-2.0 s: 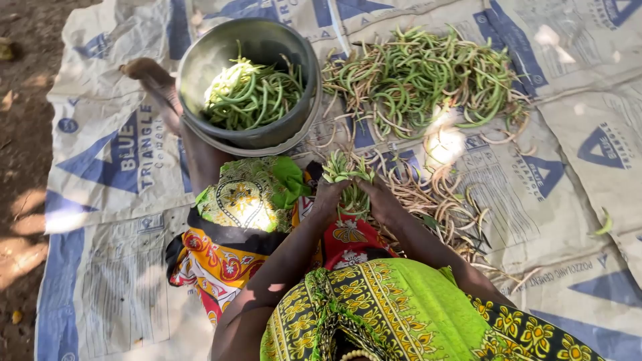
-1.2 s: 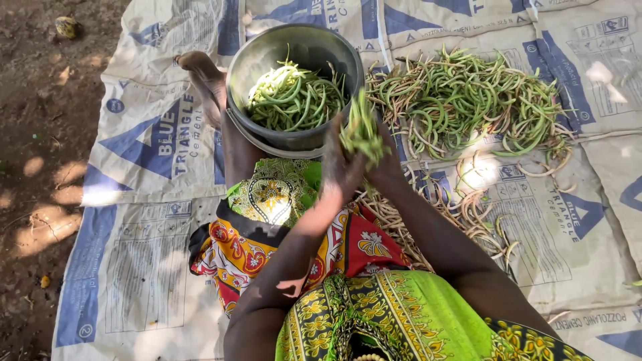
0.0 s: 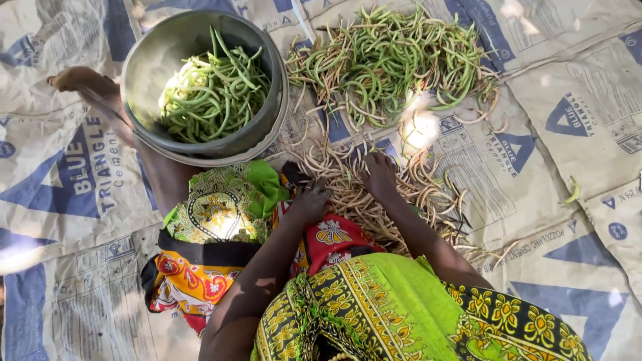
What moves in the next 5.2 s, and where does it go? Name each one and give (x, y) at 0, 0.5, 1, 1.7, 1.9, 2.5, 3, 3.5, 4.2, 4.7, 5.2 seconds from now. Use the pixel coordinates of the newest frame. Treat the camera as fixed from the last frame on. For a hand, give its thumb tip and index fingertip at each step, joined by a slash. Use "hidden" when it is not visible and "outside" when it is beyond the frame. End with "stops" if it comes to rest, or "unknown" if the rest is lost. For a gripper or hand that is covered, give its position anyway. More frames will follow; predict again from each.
small bunch of green bean pods: hidden hidden hidden hidden hidden hidden (414, 134) (404, 142) (369, 131) (366, 151) (355, 99)
left hand: (330, 208)/(331, 192) (328, 207)/(328, 189) (329, 205)/(329, 189) (329, 206)/(330, 190) (329, 205)/(329, 189) (328, 208)/(328, 191) (327, 208)/(328, 191) (328, 198)/(328, 185) (294, 173)/(303, 176) (302, 171)/(310, 175) (299, 171)/(307, 175)
right hand: (361, 168)/(364, 158) (343, 178)/(342, 173) (394, 157)/(396, 151) (399, 150)/(405, 148) (383, 165)/(388, 164) (412, 127)/(421, 134) (409, 135)/(412, 135) (400, 147)/(402, 142) (374, 136)/(378, 131) (361, 155)/(369, 151) (353, 104)/(360, 100)

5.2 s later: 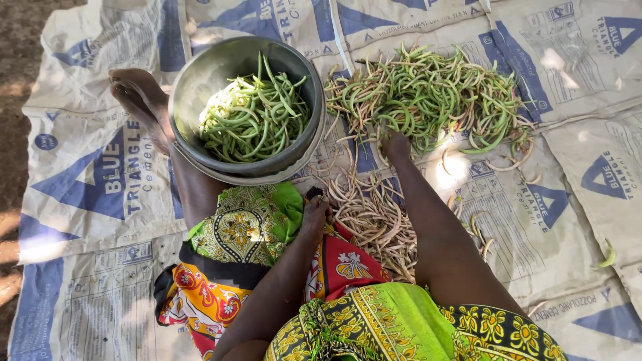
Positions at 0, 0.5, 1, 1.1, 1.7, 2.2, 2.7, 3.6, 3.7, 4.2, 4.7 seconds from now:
small bunch of green bean pods: (384, 133) (368, 181) (384, 131) (384, 132) (417, 174) (382, 155) (399, 164) (372, 188) (356, 196) (348, 206) (351, 207)
left hand: (324, 198)/(331, 203) (329, 200)/(335, 206) (326, 200)/(333, 207) (327, 201)/(333, 207) (334, 201)/(340, 205) (332, 200)/(337, 205) (334, 198)/(339, 203) (340, 195)/(340, 201) (348, 197)/(345, 195) (325, 191)/(326, 189) (346, 203)/(350, 201)
right hand: (382, 138)/(389, 135) (367, 185)/(374, 181) (389, 135)/(396, 126) (386, 137)/(394, 132) (413, 178)/(414, 178) (379, 162)/(389, 154) (388, 175)/(397, 162) (364, 200)/(371, 185) (350, 209)/(359, 193) (340, 207)/(363, 196) (338, 217)/(345, 201)

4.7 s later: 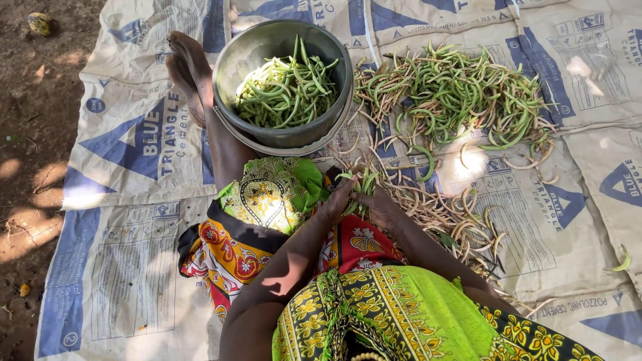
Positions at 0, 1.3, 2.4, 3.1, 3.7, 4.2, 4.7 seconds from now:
bunch of curved green bean pods: hidden hidden (418, 173) (401, 179) (388, 186) (399, 123) (400, 135)
left hand: (358, 181)/(361, 181) (372, 235)/(376, 231) (363, 212)/(366, 212) stops
right hand: (349, 193)/(357, 181) (337, 119)/(335, 114) (417, 173)/(418, 172) (405, 181)/(409, 170) (390, 186)/(389, 177) (401, 126)/(409, 123) (398, 142)/(404, 140)

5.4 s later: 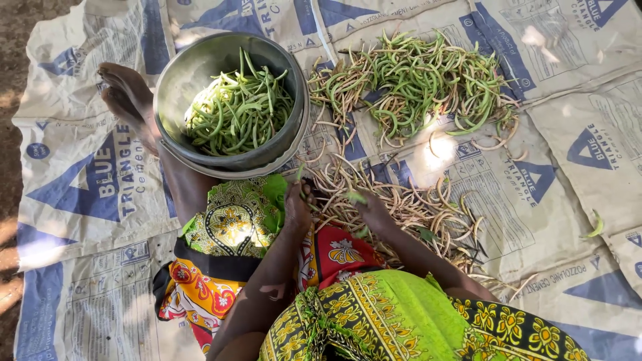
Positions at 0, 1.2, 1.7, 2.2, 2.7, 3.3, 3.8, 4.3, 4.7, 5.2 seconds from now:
bunch of curved green bean pods: (355, 197) (314, 185) (317, 191) (317, 188) (339, 189) (316, 191) (317, 192) stops
left hand: (299, 184)/(306, 180) (316, 183)/(314, 187) (317, 179)/(317, 187) (321, 180)/(320, 188) (356, 197)/(328, 184) (320, 191)/(321, 187) (315, 189)/(318, 193) (315, 192)/(317, 194) (318, 191)/(319, 195) (312, 184)/(320, 188)
right hand: (351, 206)/(351, 192) (349, 137)/(353, 136) (353, 134)/(357, 134) (337, 118)/(345, 117) (342, 205)/(349, 212) (391, 123)/(400, 115) (388, 152)/(389, 145) (374, 125)/(380, 115) (375, 145)/(377, 141) (391, 172)/(397, 162)

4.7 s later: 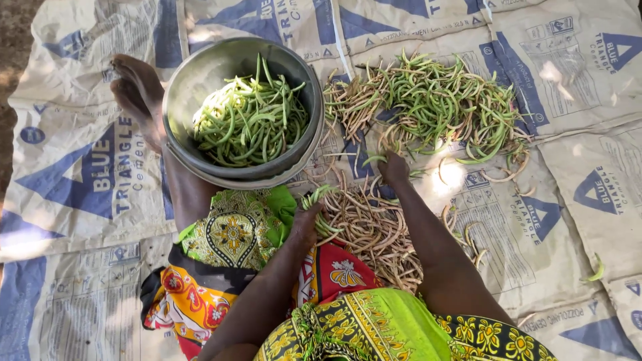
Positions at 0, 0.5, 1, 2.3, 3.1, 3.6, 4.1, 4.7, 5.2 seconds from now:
right hand: (381, 161)/(383, 157) (396, 191)/(403, 182) (393, 190)/(395, 179) (363, 189)/(367, 181) (357, 183)/(363, 177) (355, 183)/(357, 177) (344, 189)/(345, 187) (415, 176)/(419, 175) (404, 174)/(407, 164)

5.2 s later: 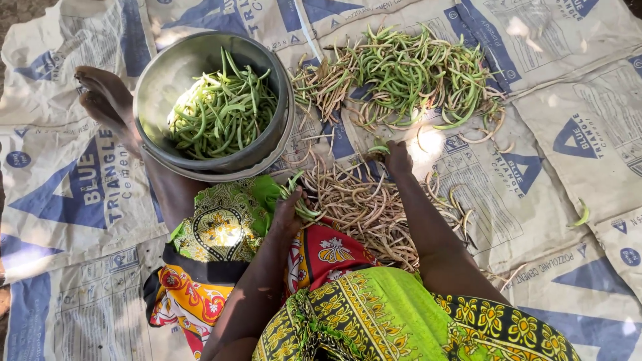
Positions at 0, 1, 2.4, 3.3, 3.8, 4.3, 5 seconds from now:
bunch of curved green bean pods: (295, 195) (320, 185) (352, 183) (341, 180) (360, 166) (249, 93) (240, 98)
left hand: (298, 188)/(304, 197) (310, 179)/(311, 175) (332, 229)/(322, 196) (326, 201)/(329, 187) (321, 198)/(321, 181) (317, 208)/(322, 199) (320, 214)/(329, 206)
right hand: (386, 154)/(388, 144) (322, 191)/(326, 180) (347, 175)/(346, 176) (336, 188)/(338, 183) (350, 167)/(356, 166) (243, 77)/(245, 81) (392, 165)/(394, 158)

